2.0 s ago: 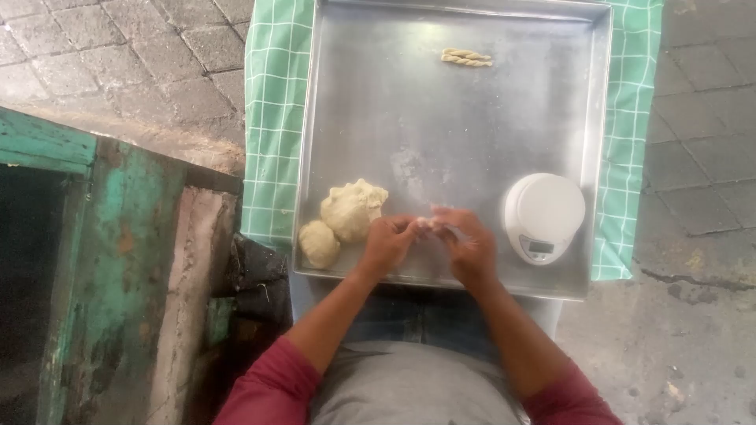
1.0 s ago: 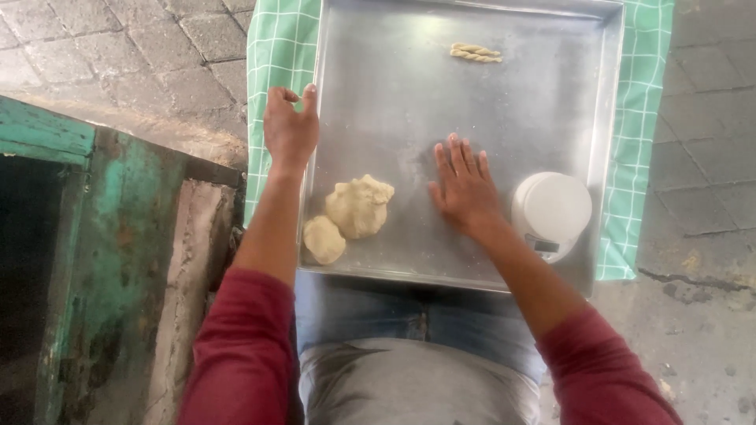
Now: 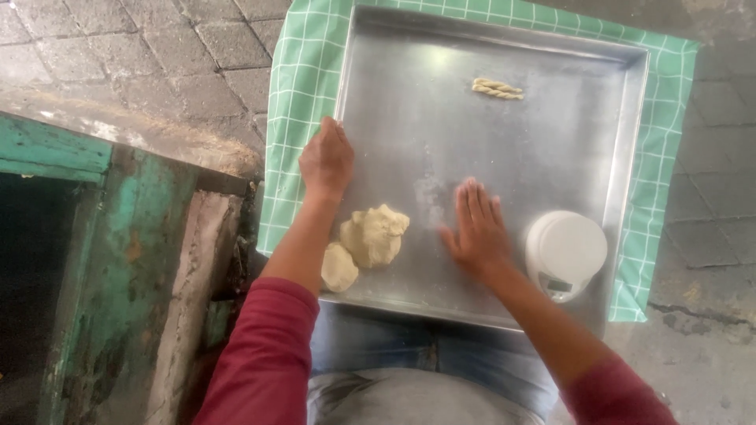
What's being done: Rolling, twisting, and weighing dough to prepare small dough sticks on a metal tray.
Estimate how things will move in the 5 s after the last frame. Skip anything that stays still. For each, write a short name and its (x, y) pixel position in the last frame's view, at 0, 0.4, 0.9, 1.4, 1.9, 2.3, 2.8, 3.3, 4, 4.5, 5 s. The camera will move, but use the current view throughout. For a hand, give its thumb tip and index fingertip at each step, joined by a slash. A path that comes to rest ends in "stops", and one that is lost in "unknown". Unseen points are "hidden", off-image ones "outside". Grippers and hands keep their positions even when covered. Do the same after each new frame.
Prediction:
right hand: (439, 229)/(458, 191) (412, 155)/(431, 115) (413, 182)/(431, 140) (431, 231)/(443, 192) (416, 194)/(428, 158) (398, 157)/(421, 114) (407, 200)/(428, 149) (410, 184)/(429, 127) (404, 203)/(412, 142) (397, 167)/(407, 111) (394, 156)/(397, 108)

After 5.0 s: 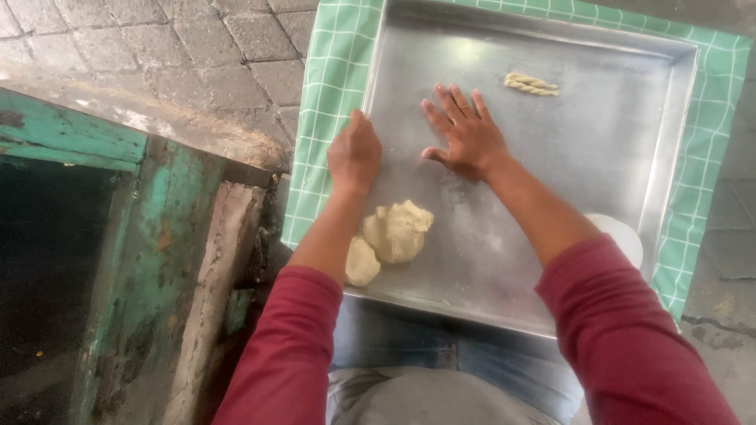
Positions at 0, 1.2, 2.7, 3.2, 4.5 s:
small dough piece: hidden (472, 148) (457, 145) (467, 127) (465, 120)
left hand: (367, 126)/(361, 120) (363, 122)/(361, 133) (367, 123)/(362, 125) (373, 115)/(357, 120) (461, 160)/(457, 127)
right hand: (420, 154)/(423, 106) (436, 102)/(436, 51) (418, 174)/(429, 109) (462, 64)/(462, 13) (460, 162)/(464, 124)

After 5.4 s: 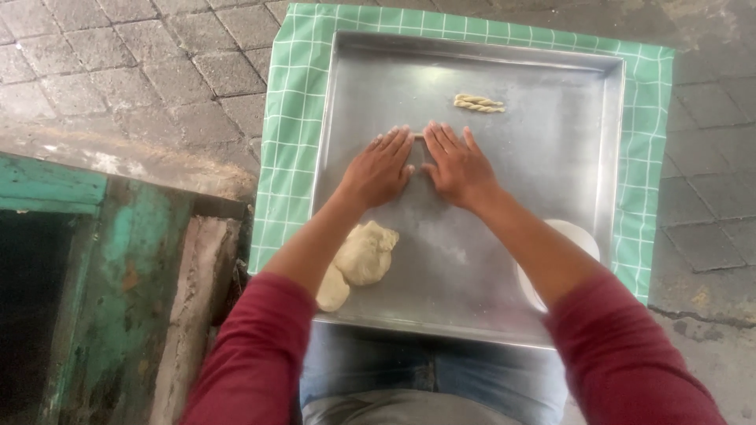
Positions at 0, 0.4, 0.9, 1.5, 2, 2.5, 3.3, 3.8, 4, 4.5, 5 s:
small dough piece: (418, 135) (421, 134) (423, 136) (421, 142) (423, 142) (427, 140) (427, 166) (427, 168) (428, 159) (430, 163) (437, 169)
left hand: (411, 167)/(412, 138) (414, 162)/(412, 131) (409, 161)/(404, 128) (413, 174)/(416, 140) (414, 168)/(414, 137) (415, 171)/(414, 137) (417, 202)/(416, 167) (424, 204)/(416, 170) (419, 189)/(412, 157) (422, 199)/(413, 163) (426, 206)/(415, 168)
right hand: (423, 167)/(426, 132) (421, 164)/(431, 127) (422, 159)/(444, 123) (419, 171)/(426, 137) (424, 167)/(430, 134) (430, 169)/(438, 134) (426, 203)/(427, 167) (428, 204)/(433, 169) (426, 178)/(433, 146) (435, 185)/(442, 152) (449, 197)/(458, 164)

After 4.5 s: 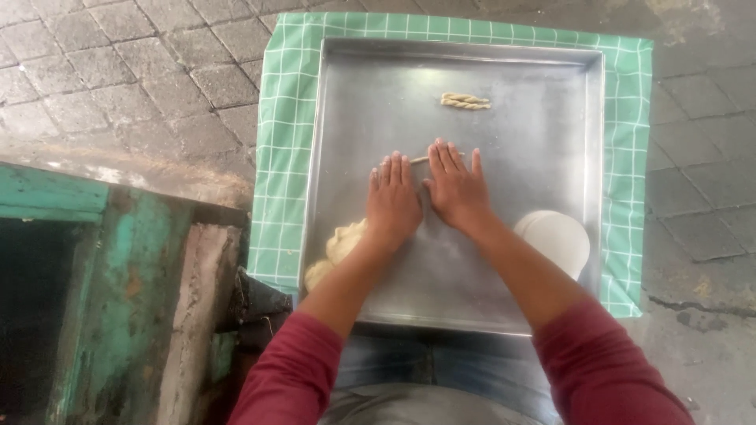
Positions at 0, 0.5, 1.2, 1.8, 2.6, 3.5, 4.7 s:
small dough piece: (419, 159) (426, 164) (429, 165) (429, 181) (429, 204) (423, 205) (436, 219)
left hand: (413, 195)/(404, 160) (418, 202)/(405, 166) (415, 206)/(397, 167) (385, 196)/(386, 195) (417, 225)/(416, 230) (403, 213)/(402, 217) (426, 204)/(422, 208)
right hand: (426, 181)/(432, 149) (440, 192)/(447, 160) (446, 187)/(455, 156) (467, 182)/(468, 176) (430, 221)/(433, 220) (415, 216)/(430, 227) (447, 229)/(447, 231)

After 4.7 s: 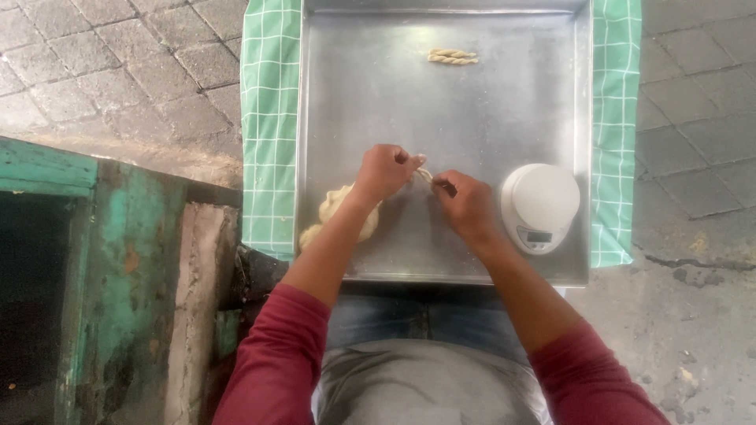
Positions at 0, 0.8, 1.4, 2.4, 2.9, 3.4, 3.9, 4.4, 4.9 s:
left hand: (414, 161)/(411, 166) (411, 172)/(419, 167) (422, 170)/(422, 165) (407, 171)/(409, 168) stops
right hand: (434, 183)/(435, 185) (448, 180)/(441, 179) (447, 172)/(450, 173) (442, 172)/(450, 179) (441, 176)/(452, 182) (442, 178)/(453, 183) (451, 166)/(457, 172) (440, 179)/(444, 180) (437, 170)/(442, 173)

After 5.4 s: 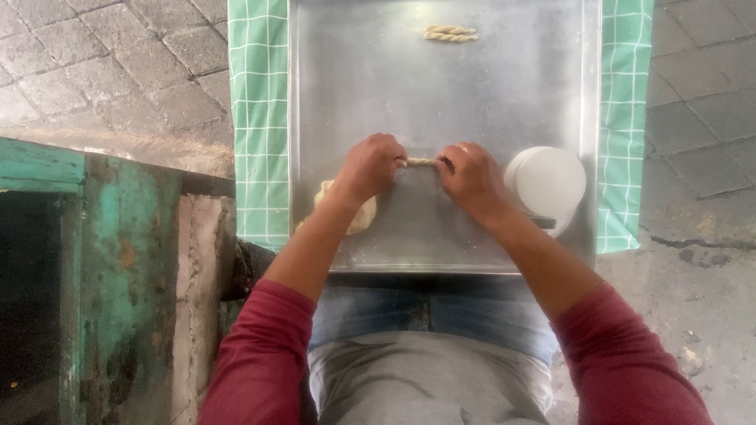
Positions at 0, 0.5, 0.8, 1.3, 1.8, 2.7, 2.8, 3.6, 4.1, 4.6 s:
small dough piece: (421, 162) (418, 162) (419, 161) (425, 148) (451, 43) stops
left hand: (401, 163)/(401, 162) (398, 164)/(399, 160) (400, 163)/(401, 158) (403, 150)/(405, 143) (418, 46)/(423, 51) (421, 42)/(425, 50) (423, 43)/(427, 50) (422, 42)/(429, 50) (398, 45)/(412, 47) (382, 211)/(371, 158)
right hand: (438, 160)/(443, 163) (438, 163)/(446, 170) (436, 164)/(442, 165) (447, 141)/(457, 153) (475, 37)/(481, 46) (479, 38)/(473, 42) (482, 37)/(475, 38) (482, 46)/(473, 42) (494, 46)/(489, 35) (404, 237)/(403, 216)

